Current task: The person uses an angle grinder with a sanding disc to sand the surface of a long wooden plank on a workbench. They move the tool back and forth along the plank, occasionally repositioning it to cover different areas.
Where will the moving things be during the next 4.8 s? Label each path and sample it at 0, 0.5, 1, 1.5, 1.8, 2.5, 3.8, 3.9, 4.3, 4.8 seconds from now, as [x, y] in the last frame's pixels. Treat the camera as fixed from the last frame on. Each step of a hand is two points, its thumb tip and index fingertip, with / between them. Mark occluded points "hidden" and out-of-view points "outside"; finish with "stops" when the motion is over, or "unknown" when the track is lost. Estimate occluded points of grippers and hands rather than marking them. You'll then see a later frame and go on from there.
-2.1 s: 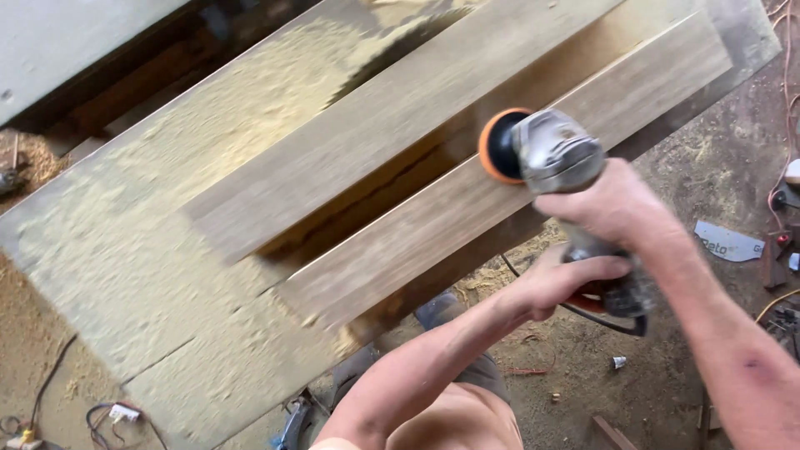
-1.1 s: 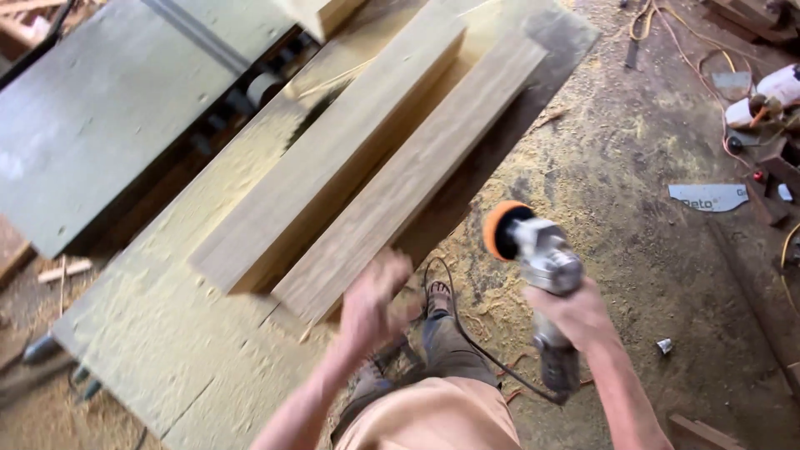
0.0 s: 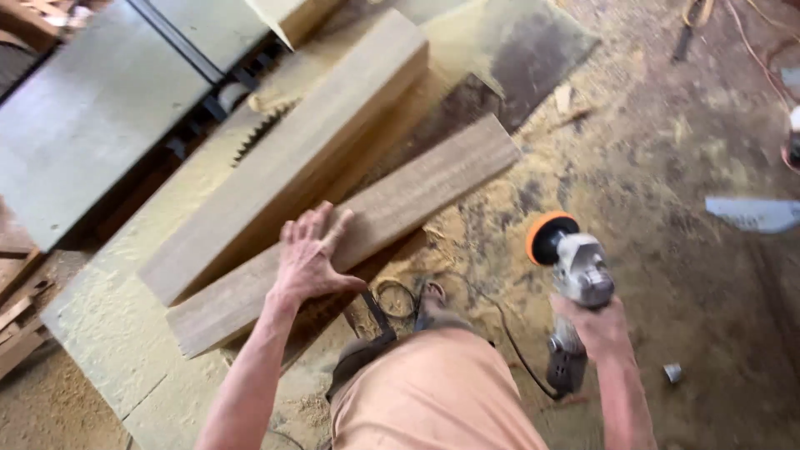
angle grinder with orange sanding disc: [578, 288] [589, 310] [490, 272] [226, 354] [251, 320] [484, 140] [161, 363] [159, 366] [161, 366] [296, 283]
long wooden plank: [356, 238] [352, 267] [336, 246] [329, 249] [327, 254] [342, 258] [298, 260] [301, 258] [289, 261] [296, 266]
left hand: [359, 278]/[350, 210] [342, 305]/[345, 240] [283, 267]/[272, 244] [163, 349]/[174, 336] [178, 342]/[176, 330] [166, 343]/[164, 335] [208, 346]/[204, 315] [210, 344]/[206, 315] [201, 348]/[196, 318] [202, 345]/[195, 319]
right hand: [551, 300]/[560, 290] [552, 319]/[573, 306] [460, 303]/[482, 287] [215, 389]/[246, 348] [228, 354]/[259, 331] [463, 153]/[476, 150] [140, 400]/[175, 366] [138, 403]/[174, 367] [141, 404]/[178, 368] [282, 308]/[303, 296]

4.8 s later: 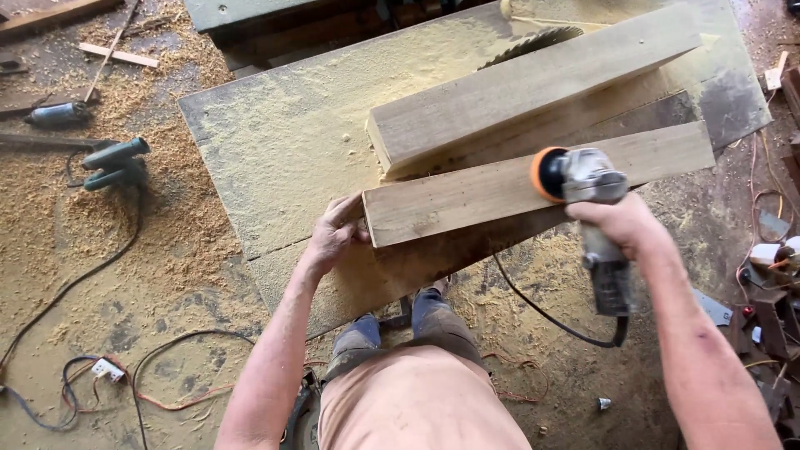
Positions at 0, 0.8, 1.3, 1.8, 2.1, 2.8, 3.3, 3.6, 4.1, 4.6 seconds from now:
angle grinder with orange sanding disc: [596, 202] [423, 253] [520, 240] [696, 209] [760, 186] [618, 225] [492, 234] [425, 250] [630, 221] [773, 203]
long wooden plank: [531, 188] [535, 187] [545, 184] [526, 193] [518, 201] [540, 186] [534, 180] [543, 179] [543, 187] [593, 181]
left hand: [354, 221]/[362, 192] [350, 231]/[361, 196] [353, 230]/[357, 201] [339, 235]/[346, 213] [348, 235]/[337, 213] [351, 234]/[359, 208] [345, 227]/[356, 199] [346, 229]/[358, 197] [348, 237]/[359, 208] [501, 244]/[517, 171]
right hand: [565, 220]/[578, 217] [396, 284]/[419, 262] [497, 260]/[509, 250] [670, 217]/[669, 211] [728, 190]/[731, 190] [587, 236]/[602, 235] [463, 256]/[481, 245] [402, 270]/[425, 255] [597, 239]/[609, 237] [750, 201]/[755, 205]

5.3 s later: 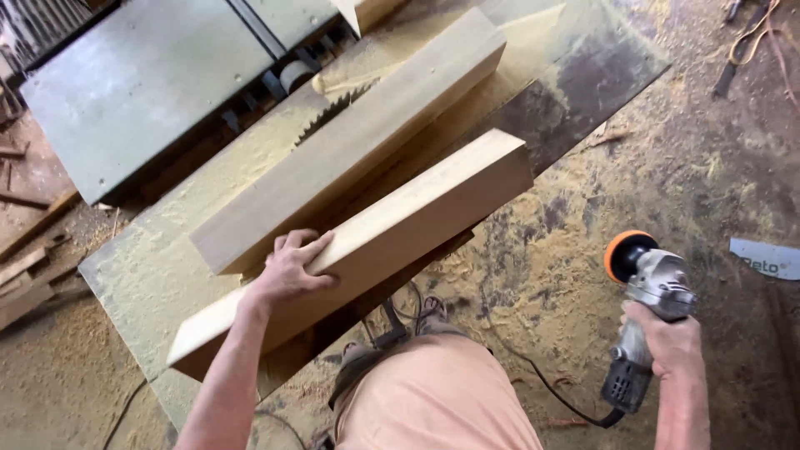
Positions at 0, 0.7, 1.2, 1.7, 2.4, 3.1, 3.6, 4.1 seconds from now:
angle grinder with orange sanding disc: [650, 310] [484, 256] [283, 334] [293, 297] [497, 174] [212, 331] [207, 350] [384, 239]
long wooden plank: [362, 250] [331, 252] [286, 276] [330, 264] [331, 265] [324, 263] [322, 265] [331, 264]
left hand: [337, 283]/[329, 233] [346, 292]/[313, 236] [167, 369]/[162, 352] [235, 375]/[218, 359] [246, 371]/[205, 345] [249, 364]/[207, 338] [245, 371]/[207, 338] [246, 377]/[213, 348]
right hand: [624, 306]/[631, 308] [457, 286]/[478, 271] [259, 378]/[289, 342] [282, 323]/[293, 311] [477, 193]/[491, 181] [192, 371]/[223, 334] [185, 390]/[220, 350] [362, 270]/[385, 256]

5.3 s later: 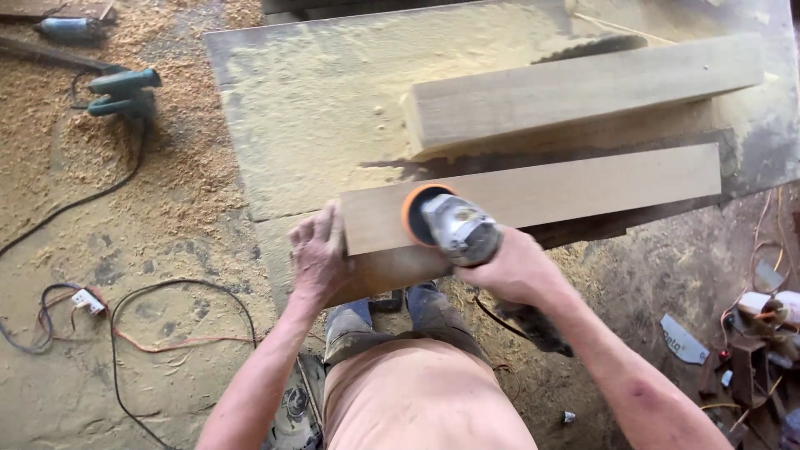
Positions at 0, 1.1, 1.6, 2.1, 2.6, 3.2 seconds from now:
angle grinder with orange sanding disc: [478, 250] [664, 246] [693, 215] [447, 249] [531, 237] [667, 253]
long wooden plank: [535, 198] [514, 205] [522, 205] [532, 195] [530, 196] [555, 203]
left hand: [344, 255]/[338, 209] [344, 255]/[327, 223] [344, 253]/[329, 227] [343, 254]/[334, 209] [343, 257]/[335, 207] [525, 363]/[536, 315]
right hand: [448, 278]/[466, 257] [626, 253]/[641, 255] [664, 221]/[669, 214] [416, 288]/[436, 260] [505, 265]/[512, 241] [664, 250]/[645, 245]

